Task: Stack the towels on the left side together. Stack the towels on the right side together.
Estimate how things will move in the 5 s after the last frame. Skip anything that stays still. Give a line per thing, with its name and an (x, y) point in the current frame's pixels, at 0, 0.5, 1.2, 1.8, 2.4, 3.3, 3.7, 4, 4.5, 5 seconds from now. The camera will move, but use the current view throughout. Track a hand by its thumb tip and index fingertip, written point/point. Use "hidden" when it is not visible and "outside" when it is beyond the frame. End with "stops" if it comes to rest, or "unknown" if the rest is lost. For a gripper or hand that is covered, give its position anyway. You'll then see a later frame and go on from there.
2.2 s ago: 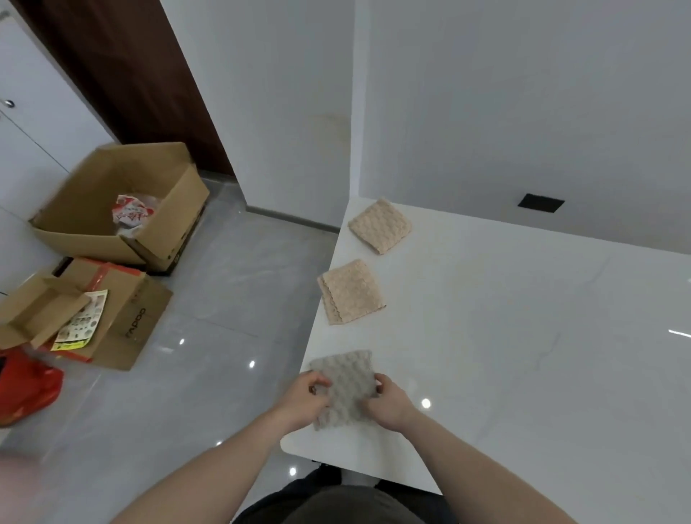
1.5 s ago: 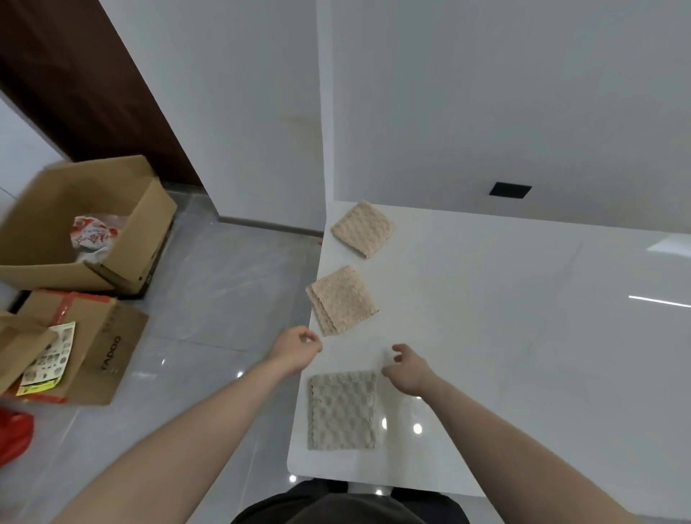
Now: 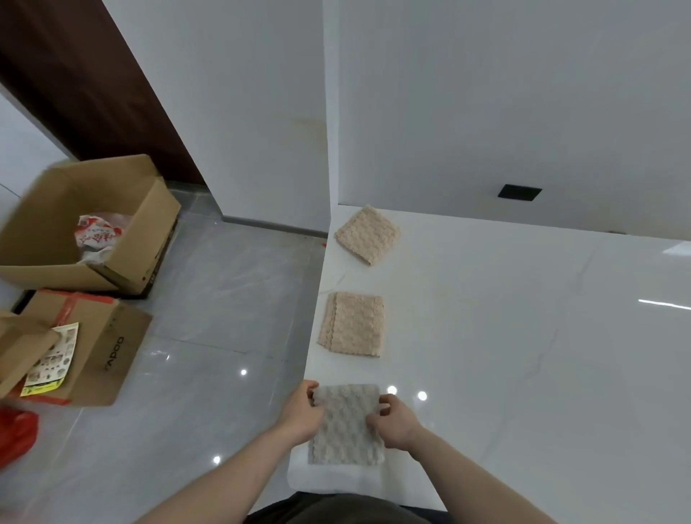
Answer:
left hand: (325, 404)/(318, 385) (322, 315)/(319, 306) (355, 247)/(353, 234) (351, 269)/(355, 251) (351, 309)/(354, 283) (634, 503)/(627, 450) outside outside outside outside
right hand: (372, 418)/(375, 406) (400, 343)/(408, 333) (382, 267)/(393, 264) (382, 250)/(390, 245) (395, 291)/(405, 271) outside/(688, 457) outside outside outside outside

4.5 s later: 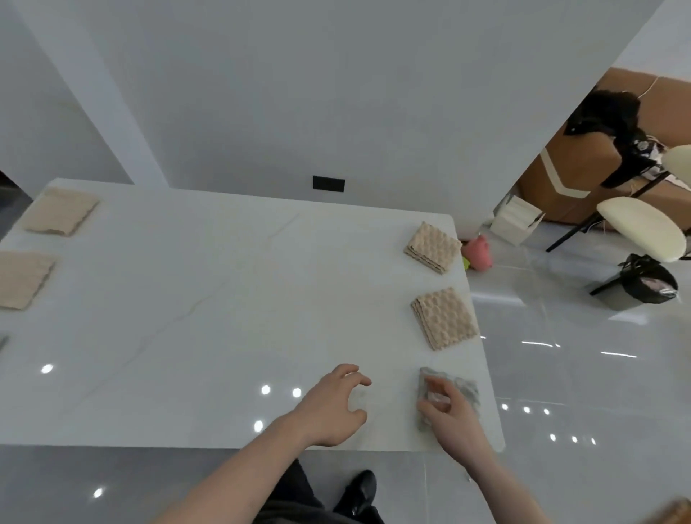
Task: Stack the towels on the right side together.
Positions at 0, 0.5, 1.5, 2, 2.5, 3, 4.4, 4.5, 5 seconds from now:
thick grey folded towel: (450, 398) (450, 398) (465, 403) (463, 404) (465, 401) (465, 401) (465, 401) (464, 402) (465, 409)
left hand: (362, 409)/(372, 378) (409, 411)/(410, 390) (463, 428)/(461, 381) (451, 415)/(444, 376) (455, 338)/(441, 318) (461, 342)/(455, 335) (446, 372)/(418, 350) (451, 389)/(419, 371) (448, 400)/(447, 376)
right hand: (422, 401)/(424, 378) (475, 408)/(485, 392) (483, 387)/(487, 390) (487, 391)/(488, 394) (476, 329)/(480, 324) (477, 314)/(474, 315) (478, 363)/(480, 350) (481, 386)/(479, 372) (481, 394)/(486, 383)

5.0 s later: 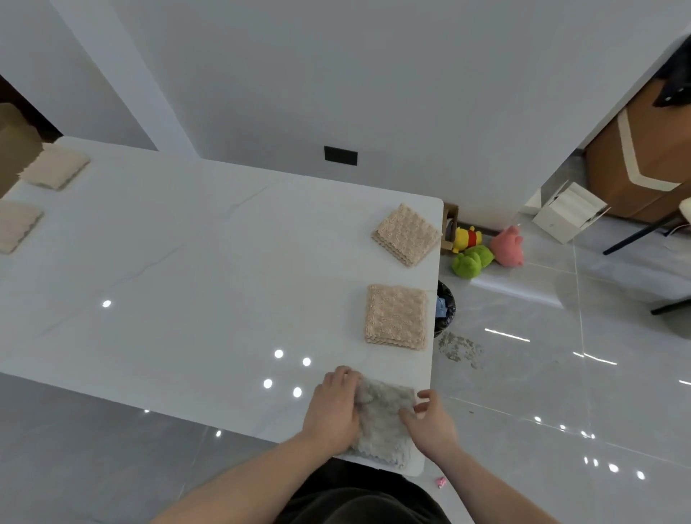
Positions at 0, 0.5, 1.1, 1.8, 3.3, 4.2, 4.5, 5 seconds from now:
thick grey folded towel: (381, 420) (376, 420) (364, 410) (364, 410) (364, 410) (378, 419) stops
left hand: (351, 407)/(362, 381) (359, 428)/(370, 402) (375, 342)/(378, 320) (397, 242)/(393, 229) (394, 279)/(383, 254) (356, 439)/(366, 404) (349, 473)/(360, 420) (362, 447)/(361, 402)
right hand: (402, 407)/(416, 397) (395, 434)/(390, 405) (431, 334)/(425, 321) (434, 245)/(444, 238) (423, 259)/(416, 233) (404, 413)/(390, 381) (406, 475)/(390, 427) (409, 425)/(399, 395)

